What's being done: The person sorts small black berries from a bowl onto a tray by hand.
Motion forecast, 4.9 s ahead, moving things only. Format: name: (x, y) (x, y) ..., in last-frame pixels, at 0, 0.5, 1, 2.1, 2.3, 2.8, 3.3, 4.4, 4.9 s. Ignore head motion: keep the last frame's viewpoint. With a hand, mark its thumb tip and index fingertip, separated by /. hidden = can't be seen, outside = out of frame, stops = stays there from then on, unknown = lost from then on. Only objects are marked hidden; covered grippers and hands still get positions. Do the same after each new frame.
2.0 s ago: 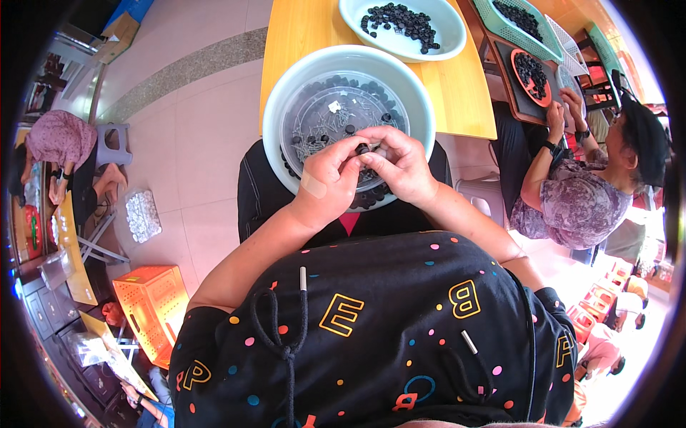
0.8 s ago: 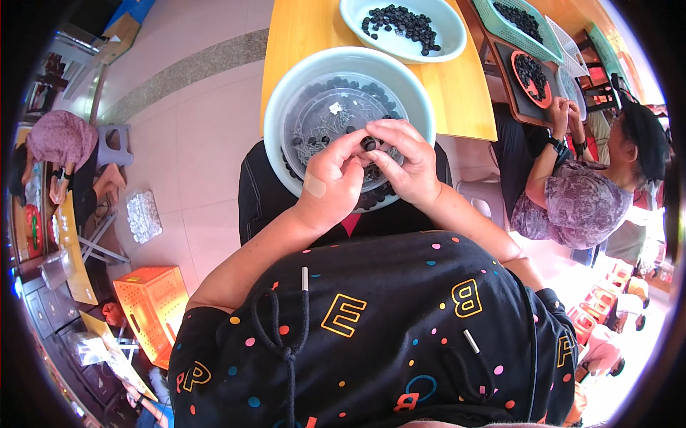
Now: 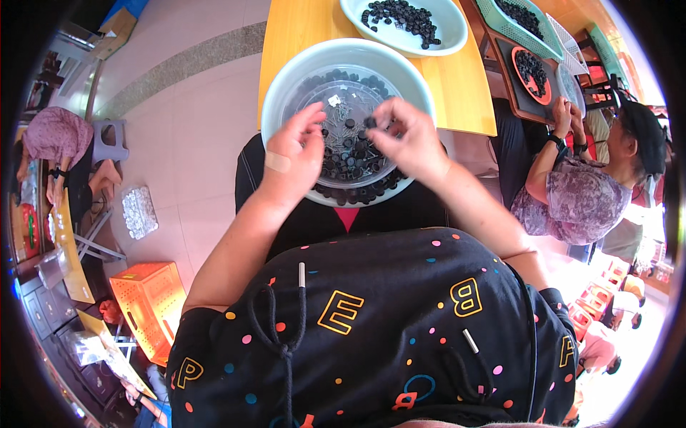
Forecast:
small black plastic insert: hidden hidden (311, 120) (333, 123) (352, 126) (366, 136) stops
left hand: (319, 129)/(325, 105) (350, 147)/(349, 133) (322, 122)/(315, 114) (336, 118)/(336, 115) (344, 120)/(353, 116) (359, 129)/(369, 125) (364, 135)/(372, 122) (363, 136)/(366, 136) (360, 138)/(369, 131)
right hand: (376, 129)/(382, 113) (385, 119)/(382, 114) (384, 130)/(384, 128) (380, 123)/(379, 123) (380, 123)/(378, 124) (378, 126)/(377, 129) stops

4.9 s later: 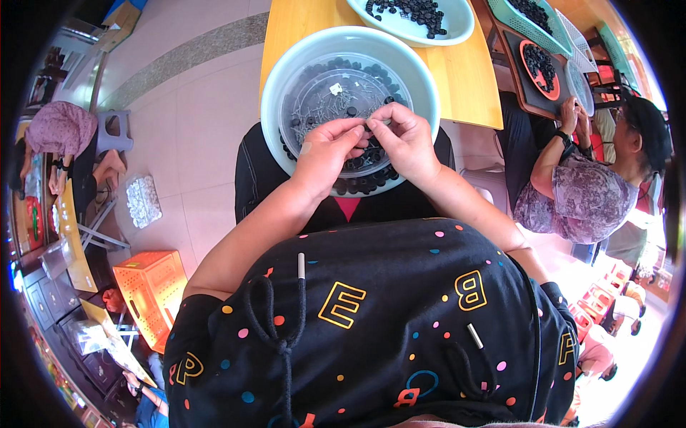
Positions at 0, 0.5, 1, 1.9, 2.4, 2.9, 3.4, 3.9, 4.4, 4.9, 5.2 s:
small black plastic insert: (364, 125) (374, 118) (384, 110) (375, 113) (375, 117) (374, 117) (376, 118) hidden hidden hidden hidden
left hand: (361, 126)/(370, 120) (352, 134)/(363, 125) (351, 117)/(355, 106) (354, 105)/(364, 100) (361, 106)/(371, 102) (358, 106)/(368, 102) (357, 106)/(368, 101) (360, 110)/(372, 104) (362, 112)/(374, 104) (365, 112)/(378, 102) (370, 113)/(383, 102)
right hand: (375, 120)/(376, 120) (365, 141)/(360, 135) (387, 112)/(384, 102) (380, 117)/(383, 108) (378, 120)/(383, 110) (378, 122)/(383, 112) (378, 122)/(382, 110) (375, 127)/(383, 117) (376, 122)/(379, 100) (374, 121)/(370, 103) (377, 116)/(370, 104)

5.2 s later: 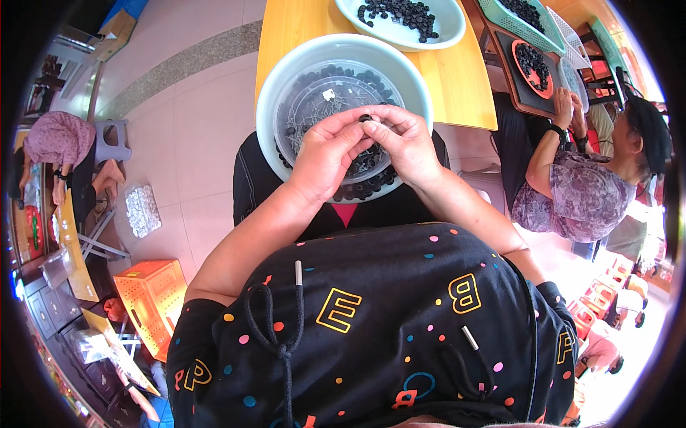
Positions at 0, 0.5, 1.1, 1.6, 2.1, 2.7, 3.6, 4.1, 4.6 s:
small black plastic cap: (366, 119) (358, 125) (357, 135) (372, 133) hidden hidden hidden hidden hidden
left hand: (362, 121)/(375, 109) (359, 126)/(363, 112) (352, 138)/(355, 113) (97, 217)/(138, 140) (235, 107)/(267, 81) (309, 129)/(312, 127) (313, 132)/(311, 122) (334, 118)/(341, 111) (341, 119)/(349, 116)
right hand: (369, 123)/(362, 111) (361, 127)/(355, 123) (360, 140)/(357, 126) (375, 141)/(375, 126) (386, 64)/(384, 56) (357, 107)/(357, 102) (364, 119)/(366, 119) (369, 121)/(362, 114) (365, 124)/(360, 124)

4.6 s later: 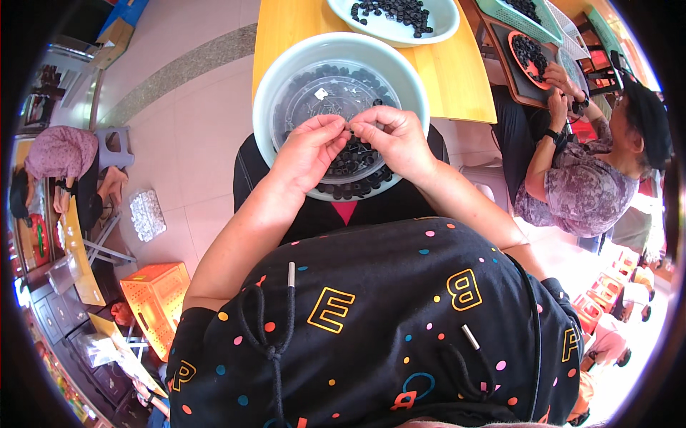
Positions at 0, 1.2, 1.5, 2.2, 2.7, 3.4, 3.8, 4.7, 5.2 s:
small black plastic insert: (347, 126) (349, 131) (351, 125) (351, 130) (353, 132) (378, 106) (380, 104) (365, 119) (365, 121)
small black plastic cap: hidden hidden hidden hidden hidden hidden hidden (350, 120) (336, 116)
left hand: (336, 119)/(345, 115) (347, 122)/(357, 124) (346, 120)/(355, 123) (342, 123)/(351, 120) (347, 121)/(357, 119) (348, 121)/(346, 114) (357, 130)/(352, 122) (343, 115)/(350, 106) (331, 113)/(339, 106)
right hand: (361, 123)/(356, 123) (361, 130)/(358, 126) (362, 130)/(357, 118) (361, 137)/(353, 115) (361, 137)/(352, 116) (376, 112)/(376, 97) (386, 103)/(379, 89) (371, 122)/(364, 108) (369, 125)/(363, 111)

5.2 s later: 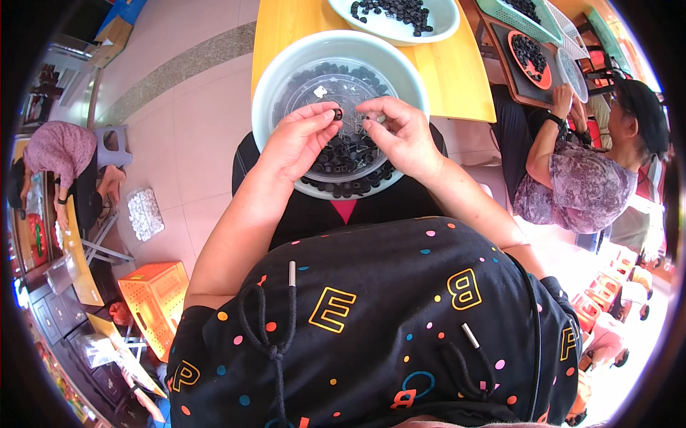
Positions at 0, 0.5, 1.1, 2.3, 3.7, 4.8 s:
small black plastic cap: (337, 113) (348, 119) (353, 118) (357, 120) (361, 121) (360, 126)
left hand: (332, 110)/(339, 104) (338, 116)/(348, 106) (343, 115)/(353, 105) (349, 120)/(361, 106) (359, 124)/(369, 107) (357, 132)/(367, 112)

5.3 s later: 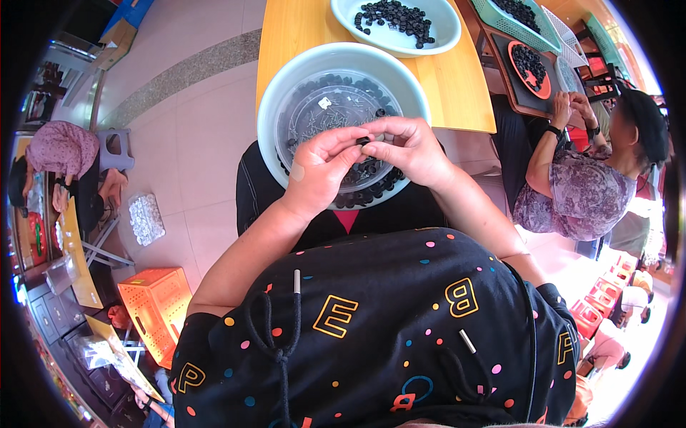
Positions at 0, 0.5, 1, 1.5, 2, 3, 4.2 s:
left hand: (361, 146)/(371, 130) (356, 148)/(363, 131) (355, 156)/(361, 133) (349, 153)/(355, 130) (332, 138)/(337, 121) (293, 141)/(301, 136) (327, 135)/(335, 126)

